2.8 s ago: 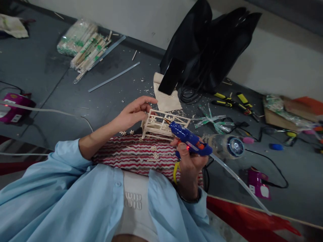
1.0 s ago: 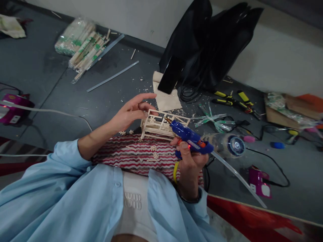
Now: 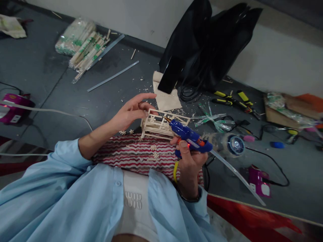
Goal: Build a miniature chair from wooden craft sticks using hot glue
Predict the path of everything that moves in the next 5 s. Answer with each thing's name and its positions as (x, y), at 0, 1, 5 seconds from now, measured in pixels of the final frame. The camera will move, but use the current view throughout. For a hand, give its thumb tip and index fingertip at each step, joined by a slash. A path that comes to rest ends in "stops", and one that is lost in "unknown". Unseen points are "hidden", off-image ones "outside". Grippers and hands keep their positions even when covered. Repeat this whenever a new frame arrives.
blue hot glue gun: (190, 137) (190, 137) (242, 152)
right hand: (179, 139)/(176, 144) (178, 139)/(177, 145) (253, 158)/(257, 157)

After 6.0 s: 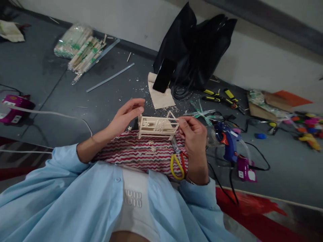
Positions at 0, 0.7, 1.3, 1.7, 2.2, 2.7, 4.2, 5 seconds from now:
miniature wooden stick chair: (158, 126) (151, 120) (143, 114) (141, 111) (138, 108) (147, 114) (148, 118) (154, 108)
left hand: (143, 108)/(145, 103) (148, 139)/(138, 110) (140, 128)/(139, 102) (132, 121)/(133, 101) (126, 111)/(129, 99) (130, 103)/(137, 104) (134, 106)/(137, 109) (141, 127)/(141, 99)

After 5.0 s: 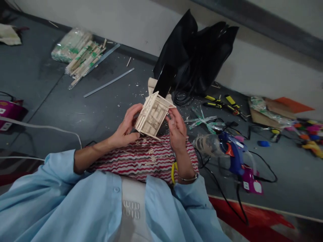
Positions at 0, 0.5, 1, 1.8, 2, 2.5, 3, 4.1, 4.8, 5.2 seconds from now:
miniature wooden stick chair: (154, 115) (141, 107) (148, 113) (159, 116) (157, 117) (159, 120) (160, 121) (157, 111) stops
short thin wooden stick piece: hidden hidden hidden hidden hidden hidden (150, 151) (160, 109) stops
left hand: (140, 135)/(141, 105) (121, 114)/(124, 95) (130, 120)/(133, 105) (147, 122)/(149, 112) (148, 121)/(149, 114) (150, 119)/(149, 118) (151, 117)/(150, 118) (157, 97)/(159, 100) (155, 108)/(159, 97) (157, 108)/(159, 96)
right hand: (170, 120)/(170, 108) (165, 118)/(168, 106) (163, 126)/(157, 124) (176, 126)/(177, 114) (173, 136)/(172, 128) (152, 152)/(150, 150) (149, 151)/(147, 148) (161, 107)/(159, 108) (159, 107)/(158, 108) (160, 109)/(160, 109)

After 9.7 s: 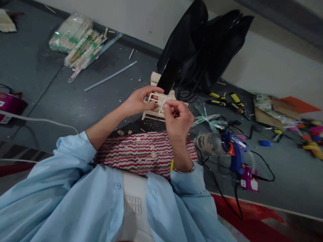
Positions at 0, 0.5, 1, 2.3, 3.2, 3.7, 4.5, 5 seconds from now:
left hand: (157, 107)/(163, 93) (158, 107)/(163, 93) (156, 106)/(163, 92) (154, 107)/(163, 93) (155, 107)/(163, 93) (155, 108)/(164, 94) (156, 108)/(164, 94) (157, 110)/(163, 85)
right hand: (165, 104)/(164, 104) (162, 105)/(160, 103) (164, 104)/(162, 104) (163, 107)/(161, 108) (164, 107)/(162, 108) (176, 109)/(175, 110) (167, 104)/(164, 102) (163, 101)/(161, 89)

